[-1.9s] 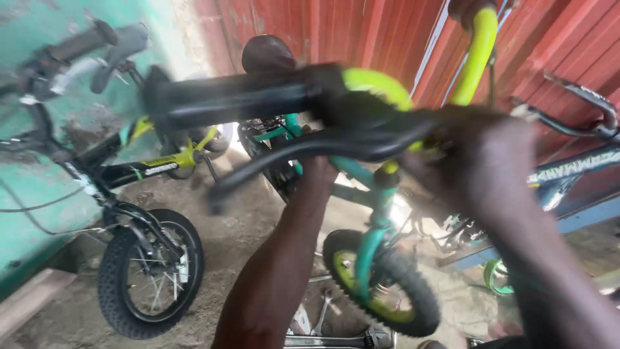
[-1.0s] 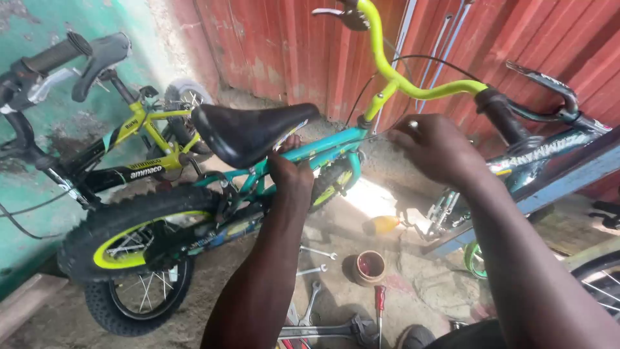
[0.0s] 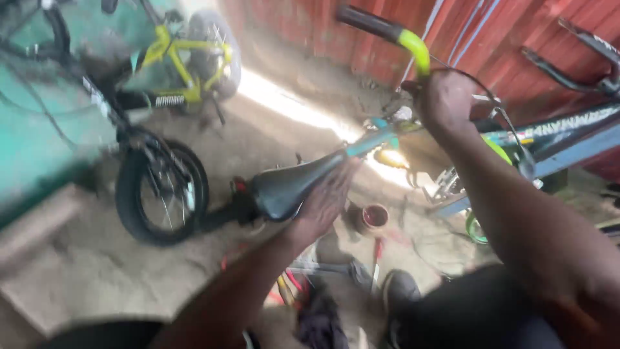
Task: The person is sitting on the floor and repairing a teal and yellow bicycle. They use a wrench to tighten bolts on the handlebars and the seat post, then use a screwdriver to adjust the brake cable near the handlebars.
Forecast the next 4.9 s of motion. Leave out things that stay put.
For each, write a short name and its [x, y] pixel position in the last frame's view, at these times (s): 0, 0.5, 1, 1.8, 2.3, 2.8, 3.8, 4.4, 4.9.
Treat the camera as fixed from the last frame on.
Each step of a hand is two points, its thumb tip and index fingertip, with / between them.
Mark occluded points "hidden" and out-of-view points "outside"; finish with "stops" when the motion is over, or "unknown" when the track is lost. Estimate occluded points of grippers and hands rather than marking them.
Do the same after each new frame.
teal and yellow child's bicycle: [354, 150] [337, 171] [311, 161] [300, 155] [313, 160] [320, 155] [302, 163] [301, 166] [297, 163]
small silver open-ended wrench: [481, 98] [444, 106] hidden hidden [481, 111] [545, 113] hidden hidden [262, 232]
left hand: [339, 205]/[346, 187] [298, 190]/[294, 162] [288, 159]/[283, 138] [250, 162]/[219, 139] [235, 139]/[216, 147] [263, 152]/[251, 137] [265, 167]/[247, 148] [243, 146]/[242, 145] [246, 146]/[243, 142]
right hand: [406, 96]/[425, 101] [381, 109]/[384, 108] [439, 136]/[474, 142] [403, 116]/[430, 101] [450, 114]/[445, 130] [518, 91]/[514, 97] [453, 108]/[500, 93] [291, 253]/[300, 245] [266, 230]/[263, 241]

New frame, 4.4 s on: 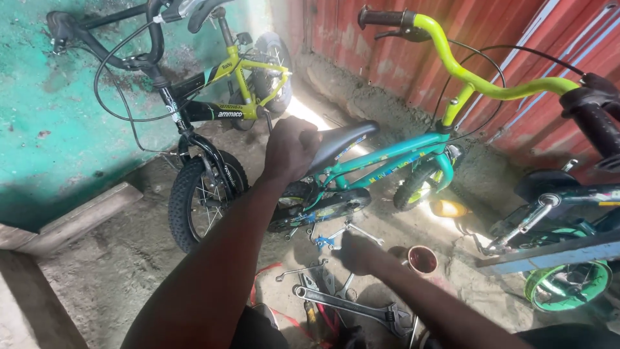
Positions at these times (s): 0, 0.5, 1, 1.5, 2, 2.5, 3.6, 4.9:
small silver open-ended wrench: hidden [311, 224] [313, 228] [309, 222] [306, 217] [303, 212] [306, 209] [381, 157]
left hand: [317, 133]/[315, 133] [320, 134]/[317, 130] [319, 132]/[318, 129] [311, 136]/[306, 127] [294, 212]/[297, 213] [297, 203]/[298, 207] [297, 205]/[299, 206] [306, 205]/[307, 202]
right hand: [337, 250]/[347, 244] [316, 223]/[310, 233] [315, 210]/[313, 221] [312, 202]/[311, 216] [308, 207]/[311, 222] [315, 216]/[308, 223] [304, 224]/[307, 227] [393, 161]/[381, 150]

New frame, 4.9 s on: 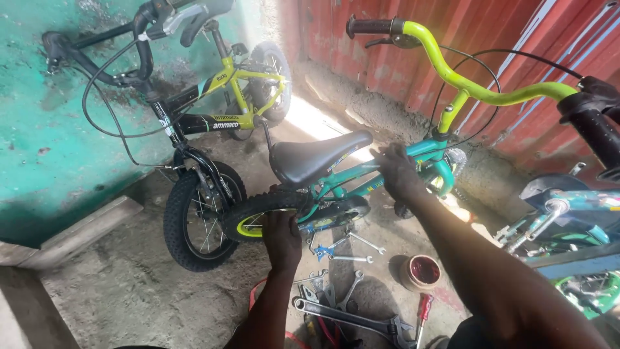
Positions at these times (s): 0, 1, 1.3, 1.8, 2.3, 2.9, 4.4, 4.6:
teal and yellow child's bicycle: [363, 173] [360, 172] [355, 171] [354, 174] [354, 169] [341, 178] [373, 182] [378, 179]
small silver open-ended wrench: [371, 166] [366, 165] [365, 163] [361, 167] [362, 160] [353, 163] hidden [349, 283]
red-handled pliers: [327, 315] [327, 315] [327, 315] [327, 315] [327, 315] [327, 315] [327, 315] [325, 299]
left hand: [296, 216]/[296, 214] [322, 218]/[310, 217] [325, 216]/[311, 220] [329, 211]/[318, 214] [339, 215]/[323, 214] [289, 231]/[271, 198] [305, 246]/[298, 200] [309, 246]/[303, 195]
right hand: [383, 170]/[371, 158] [377, 167]/[363, 157] [376, 169]/[363, 159] [355, 174]/[365, 168] [355, 172]/[369, 159] [344, 173]/[359, 164] [351, 305]/[356, 288] [318, 329]/[327, 314]

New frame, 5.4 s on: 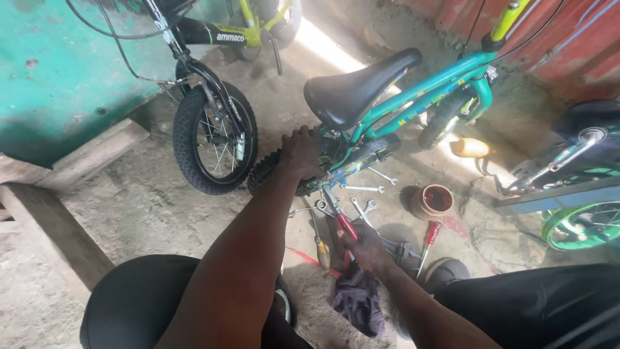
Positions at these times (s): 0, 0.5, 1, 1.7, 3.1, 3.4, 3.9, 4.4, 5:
red-handled pliers: [342, 221] [349, 201] [340, 198] [346, 193] [335, 197] [332, 197] [331, 201] [335, 200] [336, 196]
right hand: [337, 236]/[342, 239] [339, 214]/[345, 216] [330, 214]/[339, 216] [338, 207]/[345, 211] [328, 206]/[328, 219] [324, 207]/[325, 223] [326, 210]/[319, 220] [331, 210]/[334, 211] [333, 210]/[343, 205]

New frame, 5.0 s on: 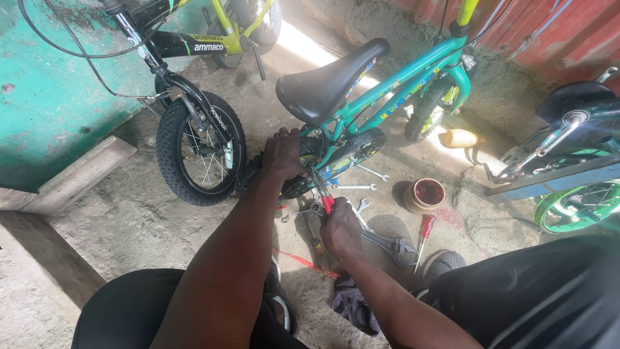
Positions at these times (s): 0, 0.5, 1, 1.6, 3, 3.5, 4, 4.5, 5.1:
teal and yellow child's bicycle: [375, 99] [377, 100] [368, 104] [373, 96] [373, 114] [374, 94] [375, 96] [376, 100] [379, 101]
red-handled pliers: [325, 199] [328, 199] [359, 257] [325, 217] [353, 301] [340, 229] [374, 236] [379, 226] [379, 226]
left hand: [307, 172]/[293, 132] [307, 172]/[295, 135] [293, 162]/[289, 133] [299, 165]/[290, 132] [294, 163]/[293, 141] [293, 161]/[291, 138] [296, 164]/[290, 131] [300, 167]/[292, 132] [301, 168]/[293, 133]
right hand: [325, 212]/[334, 207] [323, 211]/[319, 217] [346, 263]/[336, 269] [320, 224]/[320, 221] [354, 275]/[358, 268] [328, 239]/[325, 238] [371, 253]/[375, 244] [317, 194]/[334, 189] [335, 180]/[325, 183]

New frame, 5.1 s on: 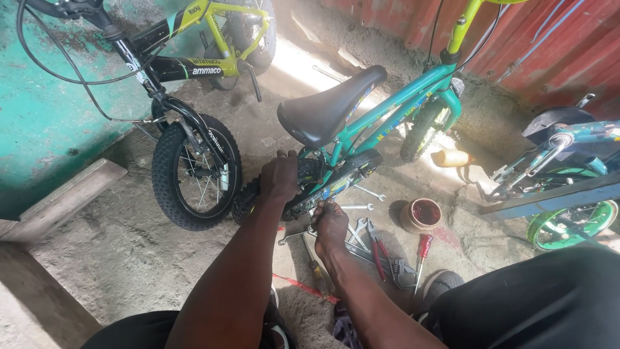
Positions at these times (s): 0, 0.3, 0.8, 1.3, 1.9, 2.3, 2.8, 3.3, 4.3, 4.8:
tiny silver spanner: [315, 212] [312, 214] [314, 213] [313, 210] [311, 207] [310, 204] [323, 192] [323, 191] [325, 179] [333, 185]
right hand: [332, 201]/[321, 204] [327, 204]/[318, 206] [320, 203]/[314, 203] [309, 185]/[306, 194] [315, 187]/[314, 197] [315, 198]/[313, 197] [329, 176]/[324, 176] [327, 174]/[326, 176] [326, 174]/[324, 176] [347, 174]/[340, 176]

